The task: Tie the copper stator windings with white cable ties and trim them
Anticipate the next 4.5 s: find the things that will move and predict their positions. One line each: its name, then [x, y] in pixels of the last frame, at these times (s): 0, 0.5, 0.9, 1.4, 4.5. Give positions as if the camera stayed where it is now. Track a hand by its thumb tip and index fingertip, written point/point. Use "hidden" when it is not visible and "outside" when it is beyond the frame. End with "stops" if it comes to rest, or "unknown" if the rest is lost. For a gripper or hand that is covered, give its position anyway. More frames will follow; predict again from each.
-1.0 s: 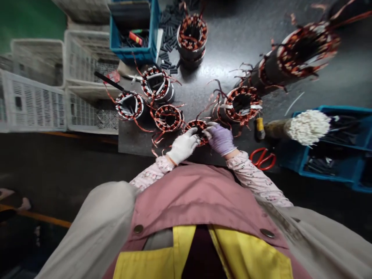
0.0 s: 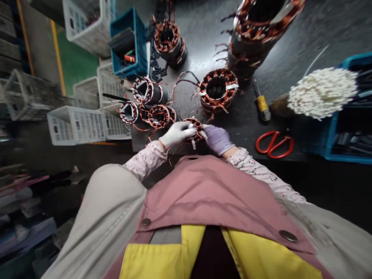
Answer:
copper-wound stator: [194, 129] [191, 129] [190, 130] [195, 131] [160, 114]
left hand: [195, 134]/[193, 137] [191, 139]/[192, 134] [203, 136]/[203, 139] [194, 132]/[195, 127] [192, 146]/[192, 140]
right hand: [203, 132]/[202, 127] [200, 141]/[199, 129] [202, 140]/[202, 135] [185, 114]/[184, 112] [209, 142]/[203, 135]

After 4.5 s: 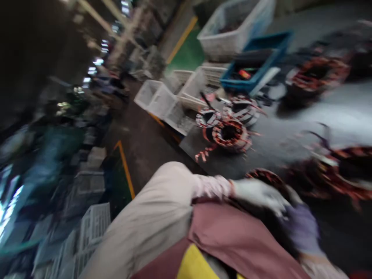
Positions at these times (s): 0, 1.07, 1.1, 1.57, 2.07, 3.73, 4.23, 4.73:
copper-wound stator with long lead: [267, 188] [256, 180] [257, 180] [224, 123] stops
copper-wound stator with white label: [349, 170] [349, 170] [349, 170] [349, 170] [349, 170] [296, 183] [298, 184] [301, 187]
left hand: [247, 191]/[249, 184] [217, 162]/[217, 163] [215, 158]/[215, 159] unknown
right hand: [267, 202]/[263, 188] [243, 189]/[245, 181] [242, 188]/[246, 181] [212, 143]/[215, 135] [252, 173]/[250, 170] unknown

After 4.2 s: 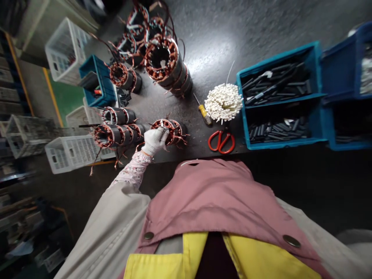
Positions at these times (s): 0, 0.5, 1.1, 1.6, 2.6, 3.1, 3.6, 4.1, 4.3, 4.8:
left hand: [167, 131]/[164, 130] [170, 133]/[166, 131] [172, 136]/[173, 133] [172, 136]/[172, 133] [171, 134]/[169, 131] stops

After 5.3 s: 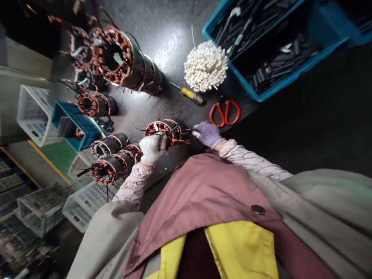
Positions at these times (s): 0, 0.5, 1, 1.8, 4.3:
left hand: [164, 137]/[162, 136] [166, 135]/[163, 134] [166, 136]/[163, 135] [166, 138]/[165, 137] [159, 139]/[148, 122]
right hand: [194, 131]/[195, 128] [200, 130]/[197, 126] [191, 130]/[191, 130] [190, 132]/[187, 131] [208, 129]/[197, 119]

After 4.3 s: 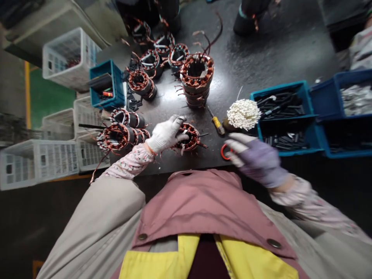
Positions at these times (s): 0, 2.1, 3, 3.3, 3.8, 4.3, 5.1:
copper-wound stator with white label: [187, 137] [183, 136] [160, 126] stops
left hand: [185, 137]/[184, 120] [190, 151]/[192, 146] [180, 135]/[182, 127] [188, 133]/[188, 133] [186, 136]/[185, 136] [185, 139]/[181, 131] [180, 145]/[183, 144]
right hand: [233, 150]/[228, 139] [167, 136]/[165, 134] [189, 140]/[189, 140] [190, 153]/[192, 143] [189, 152]/[188, 142] stops

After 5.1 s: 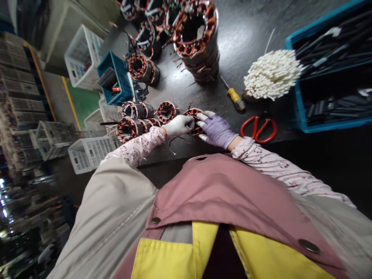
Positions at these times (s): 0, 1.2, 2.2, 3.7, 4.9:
copper-wound stator: [194, 122] [195, 125] [160, 111] stops
left hand: [189, 130]/[192, 129] [199, 139]/[197, 137] [172, 114]/[171, 114] [194, 136]/[195, 135] [183, 125]/[185, 125]
right hand: [201, 135]/[197, 123] [208, 117]/[203, 110] [193, 122]/[192, 121] [203, 135]/[200, 129] [196, 132]/[193, 125]

